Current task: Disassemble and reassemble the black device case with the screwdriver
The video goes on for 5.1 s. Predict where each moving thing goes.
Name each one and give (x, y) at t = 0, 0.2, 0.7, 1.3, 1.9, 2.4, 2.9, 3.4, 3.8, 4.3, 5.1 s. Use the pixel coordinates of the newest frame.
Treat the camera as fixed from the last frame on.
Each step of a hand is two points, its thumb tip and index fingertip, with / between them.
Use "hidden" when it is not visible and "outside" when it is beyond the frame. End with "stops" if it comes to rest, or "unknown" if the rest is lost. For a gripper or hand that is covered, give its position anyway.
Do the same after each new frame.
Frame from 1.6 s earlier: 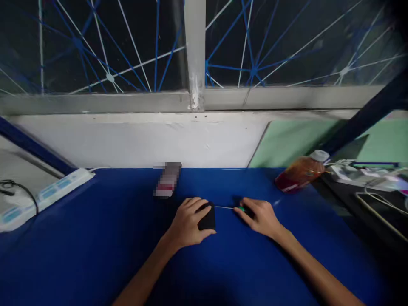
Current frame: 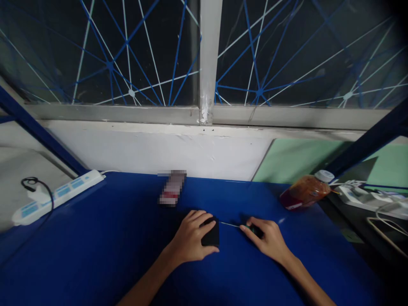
left hand: (219, 250)/(219, 222) (218, 249)/(219, 223) (218, 248)/(218, 220) (219, 249)/(219, 223) (220, 249)/(219, 222) (218, 246)/(218, 220) (223, 248)/(220, 217) (223, 247)/(220, 217) (222, 244)/(219, 218) (222, 244)/(219, 217) (226, 253)/(227, 226)
right hand: (243, 226)/(248, 228) (243, 225)/(248, 228) (245, 224)/(246, 229) (245, 230)/(249, 229) (243, 222)/(249, 224) (240, 231)/(249, 224) (243, 230)/(250, 223) stops

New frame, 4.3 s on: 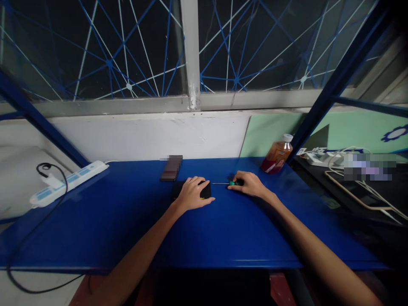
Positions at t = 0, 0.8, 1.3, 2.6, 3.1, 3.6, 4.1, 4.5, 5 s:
black rectangular device case: (193, 190) (193, 190) (194, 190) (203, 190) (194, 186) stops
green and black screwdriver: (231, 184) (232, 183) (233, 179) (238, 178) (234, 187) (231, 190) stops
left hand: (214, 199)/(211, 182) (217, 201)/(217, 185) (217, 198)/(217, 185) (224, 198)/(220, 180) (212, 196)/(212, 179) stops
right hand: (229, 187)/(235, 184) (231, 186)/(235, 182) (232, 183)/(236, 179) (236, 178)/(244, 182) (231, 187)/(240, 192) (228, 190)/(236, 194) (228, 190)/(237, 194) (228, 190)/(235, 192) (231, 196)/(235, 192)

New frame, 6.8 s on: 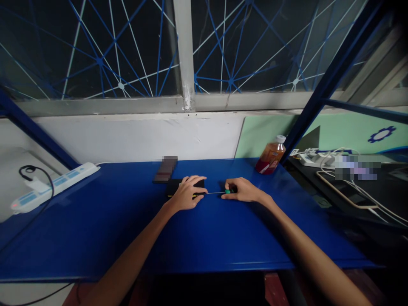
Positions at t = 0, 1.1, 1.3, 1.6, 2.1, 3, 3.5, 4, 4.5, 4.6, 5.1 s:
green and black screwdriver: (227, 192) (227, 193) (227, 192) (227, 192) (227, 191) (227, 191) (228, 190) (230, 186) (235, 179) (235, 180) (234, 182)
left hand: (202, 195)/(208, 194) (204, 195)/(207, 195) (204, 195)/(207, 195) (204, 195)/(208, 195) (206, 195)/(208, 195) (207, 196)/(207, 195) (208, 196)/(208, 194) (209, 190)/(210, 191) (214, 194)/(214, 184) (209, 198)/(210, 183) (201, 193)/(196, 182)
right hand: (223, 197)/(229, 193) (225, 200)/(231, 195) (223, 196)/(230, 194) (226, 198)/(232, 194) (225, 191)/(230, 195) (225, 197)/(231, 193) (224, 193)/(232, 190) (228, 187)/(236, 187) (233, 180)/(241, 181) stops

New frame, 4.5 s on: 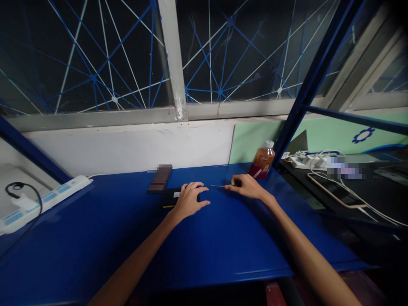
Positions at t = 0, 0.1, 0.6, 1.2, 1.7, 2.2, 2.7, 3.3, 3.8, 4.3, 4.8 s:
black rectangular device case: (182, 197) (181, 198) (182, 203) (192, 210) (189, 215) (184, 207) stops
green and black screwdriver: (229, 186) (229, 187) (228, 189) (227, 188) (228, 188) (226, 193) (223, 195) stops
left hand: (208, 202)/(208, 191) (204, 207)/(204, 191) (195, 201)/(191, 190) (179, 202)/(191, 197) (186, 231)/(202, 208) (190, 221)/(192, 199) (193, 215)/(193, 194) (198, 217)/(196, 194) (202, 218)/(199, 195) stops
right hand: (226, 187)/(234, 188) (226, 188)/(234, 188) (226, 190)/(234, 190) (226, 189)/(233, 190) (227, 188)/(236, 189) (223, 193)/(232, 196) (220, 194)/(229, 198) (219, 194)/(226, 198) (219, 202)/(225, 196) (219, 198)/(228, 198) (219, 191)/(225, 197)

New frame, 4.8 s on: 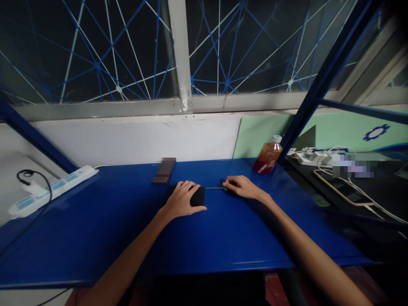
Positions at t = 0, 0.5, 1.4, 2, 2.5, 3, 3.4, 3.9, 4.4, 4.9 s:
right hand: (223, 185)/(229, 190) (224, 188)/(232, 192) (223, 191)/(231, 190) (224, 189)/(230, 191) (223, 191)/(226, 186) (224, 194)/(229, 188) (224, 189)/(228, 188) (223, 189)/(227, 188) (223, 193)/(226, 188) (225, 194)/(228, 189)

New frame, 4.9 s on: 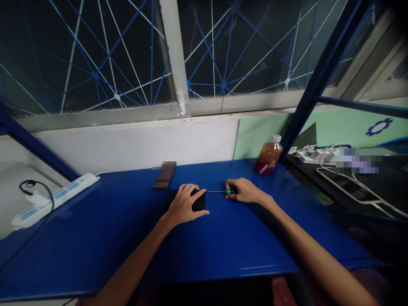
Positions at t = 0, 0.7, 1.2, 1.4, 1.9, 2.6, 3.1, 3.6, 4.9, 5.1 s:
green and black screwdriver: (228, 191) (230, 190) (231, 188) (235, 184) (229, 196) stops
left hand: (208, 212)/(207, 191) (213, 219)/(213, 196) (215, 221)/(215, 195) (215, 221)/(217, 194) (206, 209)/(205, 191) (206, 208)/(204, 190) (206, 207)/(204, 190) (206, 207)/(205, 190) (204, 206)/(202, 183) (205, 206)/(202, 183)
right hand: (227, 197)/(230, 191) (228, 192)/(231, 190) (230, 190)/(234, 189) (233, 185)/(238, 186) (228, 198)/(234, 201) (227, 200)/(233, 202) (226, 199)/(233, 201) (227, 201)/(233, 202) (226, 201)/(229, 198) (227, 204)/(230, 199)

